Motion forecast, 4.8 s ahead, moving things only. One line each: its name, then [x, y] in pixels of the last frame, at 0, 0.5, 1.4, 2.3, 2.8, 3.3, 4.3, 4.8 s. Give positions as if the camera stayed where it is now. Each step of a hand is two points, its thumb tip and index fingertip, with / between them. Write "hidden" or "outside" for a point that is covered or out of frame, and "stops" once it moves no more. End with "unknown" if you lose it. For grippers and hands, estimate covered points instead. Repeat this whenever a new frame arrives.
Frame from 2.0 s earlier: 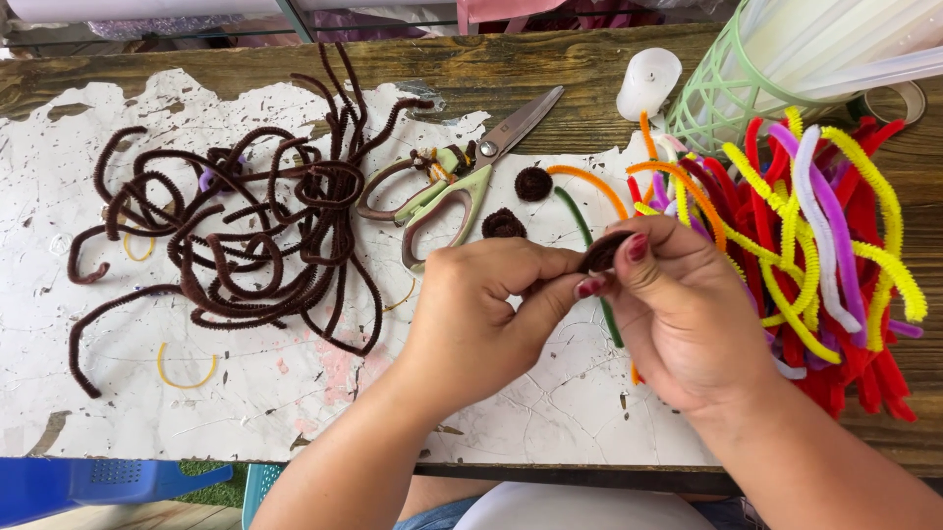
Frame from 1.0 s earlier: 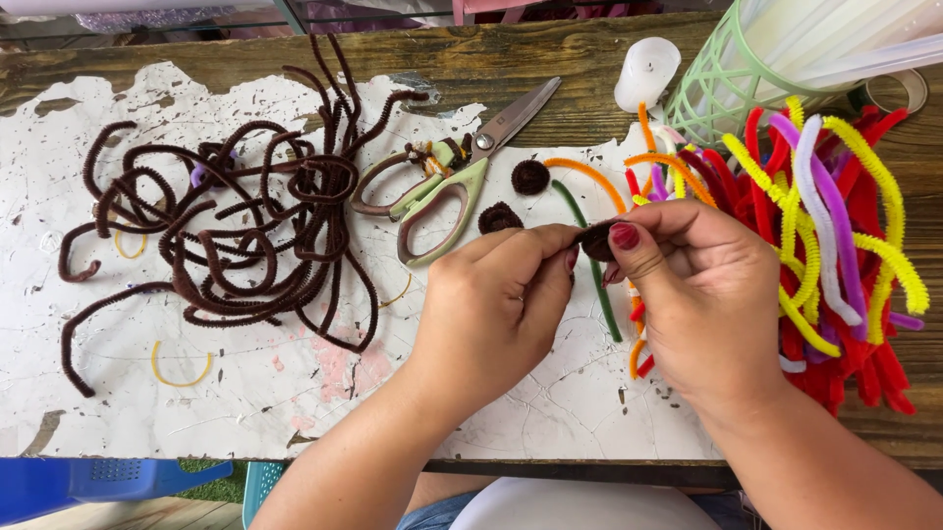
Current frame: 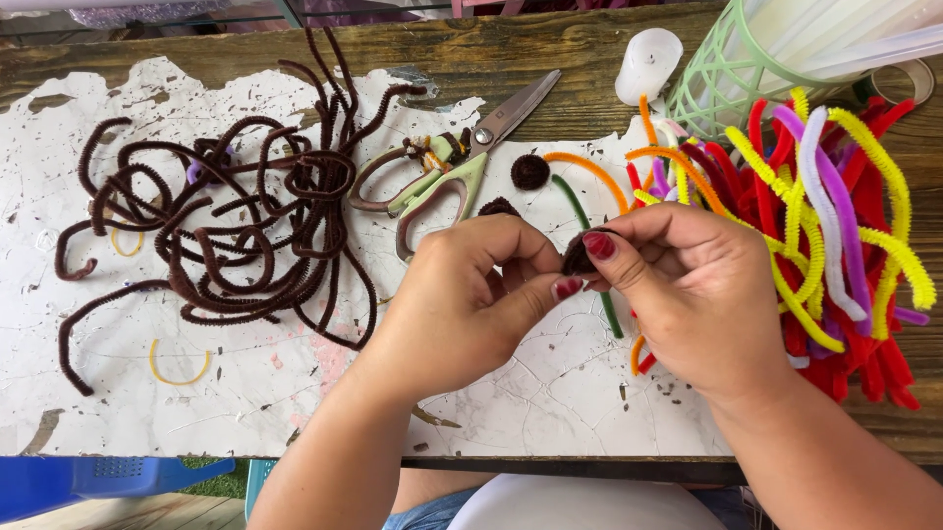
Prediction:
coiled brown pipe cleaner: [581, 253] [584, 240] [587, 249] [572, 256] [572, 274] [587, 247] [580, 263] [602, 245]
left hand: [571, 285]/[552, 289] [562, 233]/[551, 240] [540, 253]/[584, 240] [542, 261]/[574, 211] [542, 277]/[560, 259] [561, 264]/[597, 255] [559, 255]/[552, 265] [564, 271]/[574, 249]
right hand: [589, 247]/[597, 236] [590, 243]/[592, 245] [592, 241]/[587, 242] [576, 251]/[572, 251] [576, 266]/[569, 270] [602, 244]/[598, 218] [593, 250]/[587, 236] [614, 231]/[622, 237]

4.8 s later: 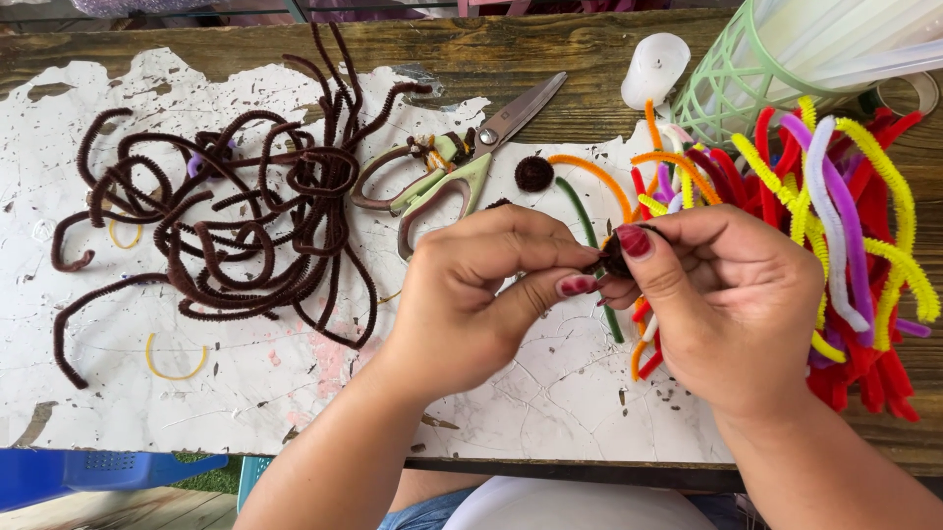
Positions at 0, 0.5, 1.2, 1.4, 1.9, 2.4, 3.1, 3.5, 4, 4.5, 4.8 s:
coiled brown pipe cleaner: [619, 252] [592, 263] [589, 260] [595, 267] [595, 242] [581, 246] [575, 229] [542, 226] stops
tangled bunch of brown pipe cleaners: [237, 211] [237, 211] [237, 211] [237, 211] [237, 211] [237, 211] [237, 211] [228, 219] [219, 225] [181, 236] [175, 235]
left hand: [580, 278]/[591, 256] [590, 279]/[578, 270] [577, 269]/[565, 278] [584, 273]/[561, 290] [572, 240]/[558, 253] [553, 230]/[549, 242] [539, 215]/[538, 217] [244, 189]/[268, 151] [127, 159]/[152, 135] outside/[21, 37] outside
right hand: [630, 238]/[637, 244] [605, 257]/[605, 260] [594, 247]/[591, 255] [600, 251]/[596, 263] [610, 239]/[587, 214] [566, 272]/[565, 266] [568, 247]/[570, 241] [557, 250]/[549, 202] [560, 249]/[547, 202] [553, 245]/[540, 201] [553, 249]/[538, 208]

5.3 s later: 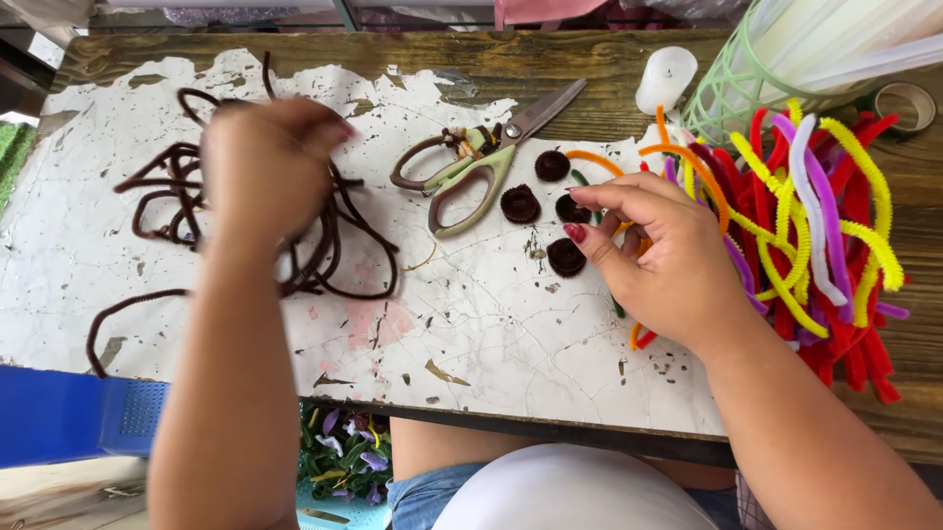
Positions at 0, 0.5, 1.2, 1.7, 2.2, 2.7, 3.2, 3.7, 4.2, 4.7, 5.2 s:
long brown pipe cleaner: hidden hidden [534, 159] [598, 212] [642, 242] [586, 210] [626, 230] [643, 214] [629, 223] [654, 215] [622, 235]
tangled bunch of brown pipe cleaners: [250, 213] [259, 205] [275, 187] stops
right hand: [579, 237]/[570, 200] [585, 229]/[577, 189] [607, 226]/[595, 197] [701, 188]/[702, 184] [788, 156]/[740, 168] [651, 208]/[647, 195] [620, 249]/[641, 235] [677, 202]/[655, 193] [634, 239]/[644, 220] [718, 181]/[649, 180] [620, 244]/[629, 236]

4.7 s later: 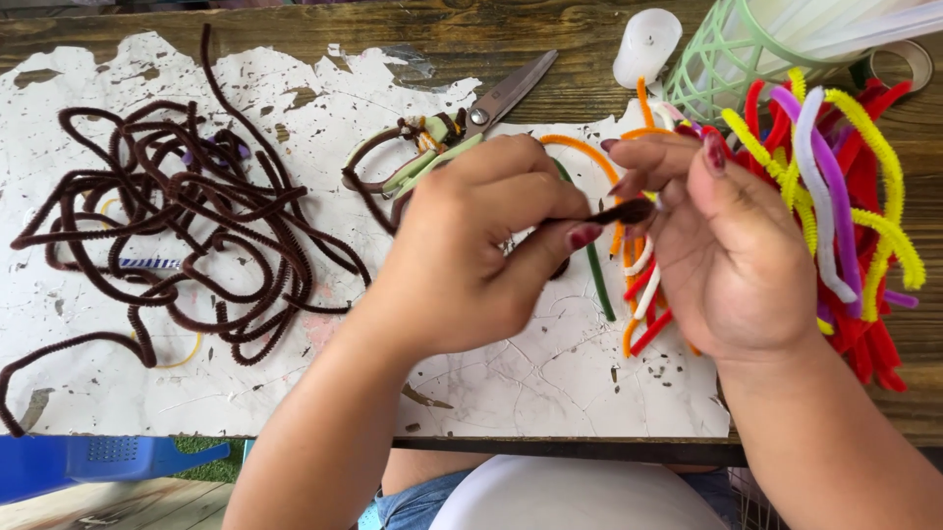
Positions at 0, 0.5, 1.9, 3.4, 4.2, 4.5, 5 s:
long brown pipe cleaner: [622, 213] [589, 230] [606, 224] [631, 209] [617, 211] [600, 214] [645, 186]
left hand: [578, 222]/[588, 227] [558, 207]/[566, 222] [583, 230]/[600, 231] [620, 232]/[625, 220] [597, 230]/[583, 254] [587, 233]/[574, 249] [617, 218]/[628, 203]
right hand: [690, 165]/[616, 166] [589, 237]/[598, 228] [632, 211]/[622, 185] [651, 215]/[659, 201] [643, 213]/[627, 195] [618, 196]/[627, 194] [672, 180]/[664, 167]

